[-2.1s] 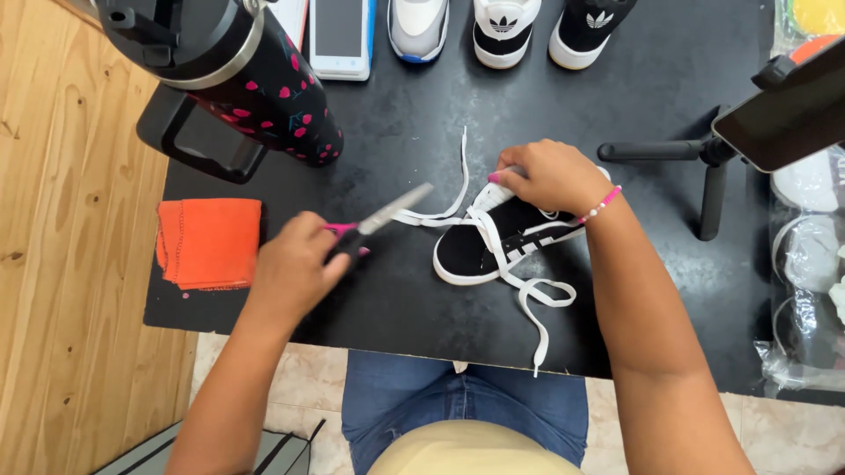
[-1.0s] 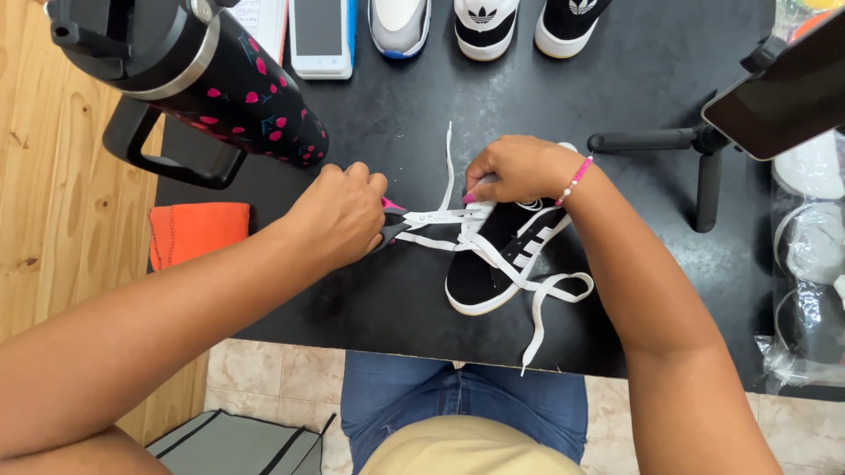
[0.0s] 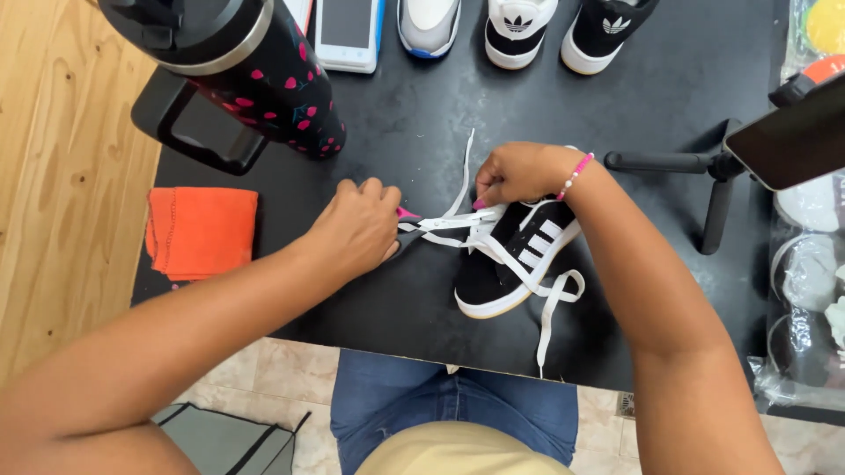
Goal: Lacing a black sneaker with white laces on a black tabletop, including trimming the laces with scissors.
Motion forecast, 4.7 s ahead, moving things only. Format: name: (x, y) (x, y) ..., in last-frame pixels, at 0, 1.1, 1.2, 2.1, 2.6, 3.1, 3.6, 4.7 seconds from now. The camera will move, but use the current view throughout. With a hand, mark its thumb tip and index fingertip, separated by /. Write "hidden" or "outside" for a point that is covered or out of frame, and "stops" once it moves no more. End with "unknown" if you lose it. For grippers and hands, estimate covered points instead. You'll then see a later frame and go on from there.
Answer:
pink and black scissors: (428, 224) (333, 209) stops
black sneaker with white stripes: (518, 243) (532, 269) (533, 270) (548, 273) (539, 267) (531, 261) (535, 265) (529, 269)
left hand: (393, 240)/(373, 217) (317, 215)/(309, 208) (404, 221)/(396, 237) (502, 247)/(512, 252) (422, 205)/(413, 232) (448, 250)/(450, 247) (491, 238)/(497, 240) (307, 239)/(294, 222)
right hand: (479, 206)/(479, 205) (508, 231)/(502, 229) (512, 231)/(507, 228) (516, 227)/(511, 227) (518, 224)/(515, 229) (506, 211)/(509, 220) (518, 249)/(507, 229) (518, 272)/(516, 231)

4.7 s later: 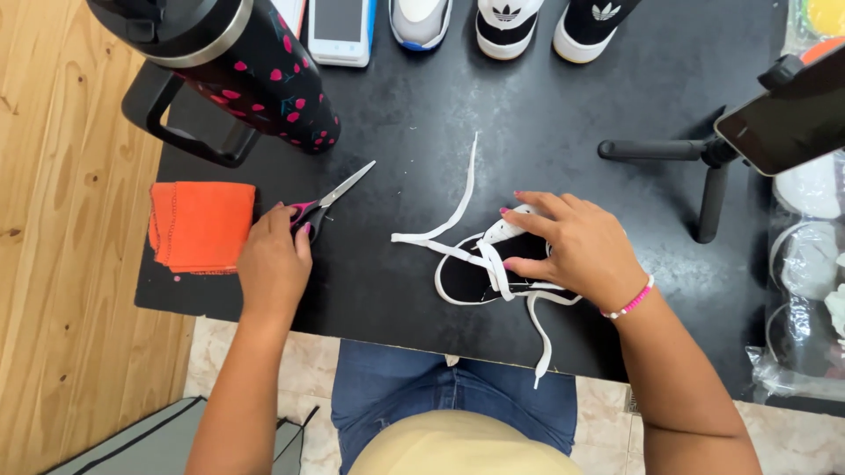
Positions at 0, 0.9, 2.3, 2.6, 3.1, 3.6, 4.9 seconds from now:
pink and black scissors: (325, 203) (404, 243) (425, 214) (420, 209) (326, 192) (333, 188) (323, 200)
black sneaker with white stripes: (520, 256) (518, 256) (524, 240) (523, 240) (532, 257) (539, 261) (548, 253)
left hand: (304, 228)/(291, 212) (372, 272)/(358, 244) (386, 208)/(376, 195) (382, 216)/(374, 201) (305, 227)/(279, 196) (355, 233)/(340, 213) (308, 241)/(291, 211)
right hand: (509, 259)/(507, 218) (519, 268)/(500, 213) (514, 253)/(490, 208) (514, 254)/(494, 207) (529, 276)/(511, 227) (509, 255)/(520, 246) (562, 286)/(565, 300)

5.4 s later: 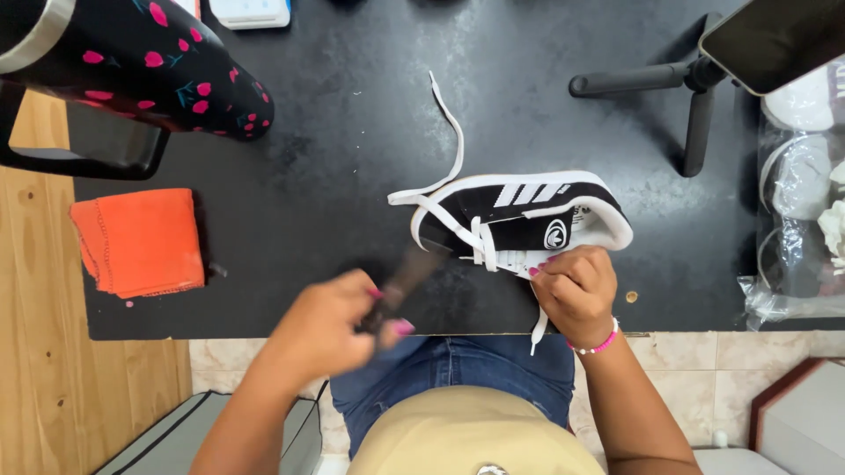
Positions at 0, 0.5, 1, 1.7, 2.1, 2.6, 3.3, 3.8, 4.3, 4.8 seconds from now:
pink and black scissors: (392, 293) (437, 306) (436, 301) (295, 225) (320, 216) (333, 225) stops
left hand: (402, 332)/(374, 323) (375, 332)/(382, 354) (355, 335)/(379, 344) (281, 267)/(253, 258) (303, 254)/(267, 231) (443, 281)/(437, 198) (462, 233)/(497, 203) (456, 243)/(489, 204) (467, 252)/(486, 201) (463, 233)/(489, 204)
right hand: (538, 260)/(543, 285) (537, 257)/(543, 287) (531, 259)/(547, 288) (523, 272)/(533, 276) (526, 265)/(526, 268) (534, 269)/(528, 262) (524, 269)/(529, 268) (707, 249)/(738, 213) (559, 251)/(567, 253) (563, 248)/(577, 251)

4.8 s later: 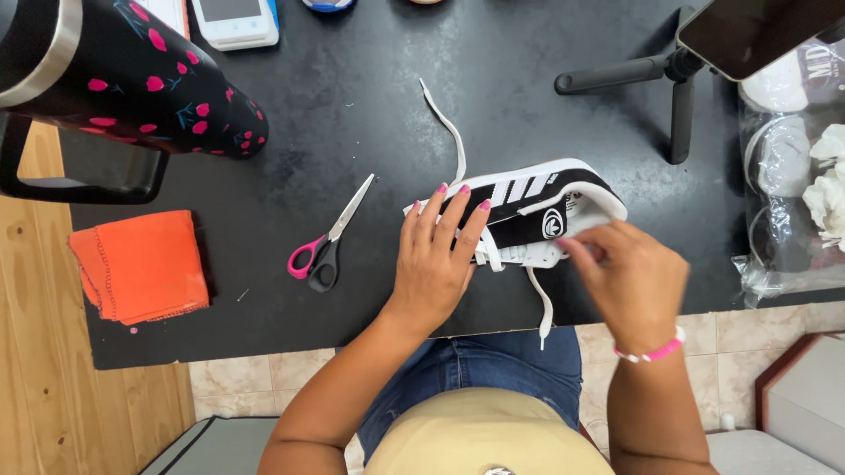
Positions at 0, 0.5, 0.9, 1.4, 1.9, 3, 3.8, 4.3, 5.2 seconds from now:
black sneaker with white stripes: (523, 214) (524, 215) (524, 219) (527, 218) (526, 217) (528, 217) (523, 216) (522, 216) (499, 211)
white shoelace: (488, 247) (488, 247) (488, 247) (488, 247) (488, 247) (488, 247) (488, 247) (488, 247) (456, 260)
left hand: (463, 235)/(487, 204) (459, 235)/(487, 210) (458, 236)/(490, 213) (460, 237)/(490, 213) (462, 236)/(490, 213) (442, 242)/(487, 214) (460, 239)/(485, 208) (463, 248)/(483, 206) (438, 247)/(432, 249)
right hand: (561, 242)/(575, 244) (586, 277)/(574, 265) (550, 267)/(547, 264) (605, 261)/(605, 279) (559, 261)/(566, 266) (634, 260)/(641, 243) (568, 242)/(576, 244) (601, 252)/(598, 249) (505, 264)/(512, 264)

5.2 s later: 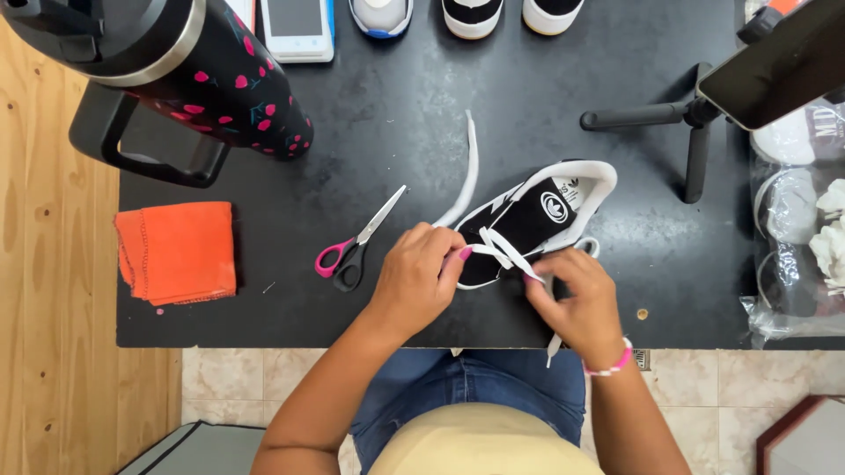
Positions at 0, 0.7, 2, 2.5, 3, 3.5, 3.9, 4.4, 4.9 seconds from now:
black sneaker with white stripes: (528, 222) (525, 237) (656, 225) (761, 256) (705, 256) (690, 253) (764, 253) (741, 251) (748, 242)
white shoelace: (499, 249) (617, 148) (584, 230) (531, 283) (585, 289) (573, 282) (548, 263) (530, 272) (560, 345)
left hand: (466, 251)/(461, 252) (470, 219)/(428, 120) (522, 315)/(500, 315) (433, 306)/(438, 290) (571, 286)/(563, 271) (564, 283)/(559, 264) (465, 252)/(451, 264) (511, 285)/(515, 278) (560, 384)/(557, 385)
right hand: (525, 276)/(533, 276) (658, 140)/(665, 75) (687, 248)/(631, 189) (772, 303)/(706, 199) (730, 281)/(636, 193) (716, 286)/(623, 199) (778, 294)/(706, 196) (744, 295)/(701, 204) (753, 300)/(721, 222)

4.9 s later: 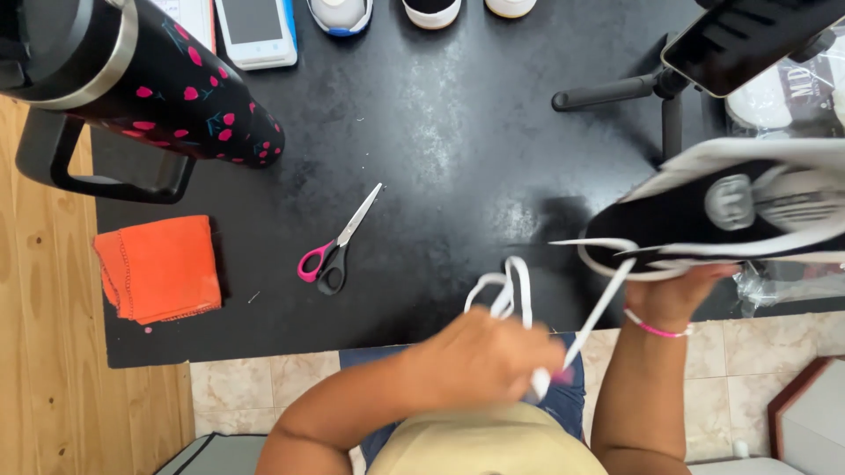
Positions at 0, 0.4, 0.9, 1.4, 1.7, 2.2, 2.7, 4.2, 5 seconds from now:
black sneaker with white stripes: (720, 211) (738, 237) (521, 214) (535, 216) stops
white shoelace: (541, 330) (351, 389) (362, 337) (439, 323) (401, 314) (596, 271) (551, 302) (509, 92) (547, 162)
left hand: (546, 369)/(543, 370) (293, 466)/(299, 453) (355, 370)/(370, 382) (440, 364)/(468, 366) (310, 299)/(321, 306) (318, 311)/(324, 319) (471, 350)/(459, 359) (520, 87)/(523, 62) (539, 156)/(534, 165)
right hand: (732, 268)/(697, 193) (786, 282)/(722, 185) (549, 212)/(534, 216) (443, 374)/(479, 367) (545, 341)/(529, 342) (719, 277)/(673, 303) (608, 245)/(581, 256) (529, 197)/(548, 160) (519, 205)/(556, 192)

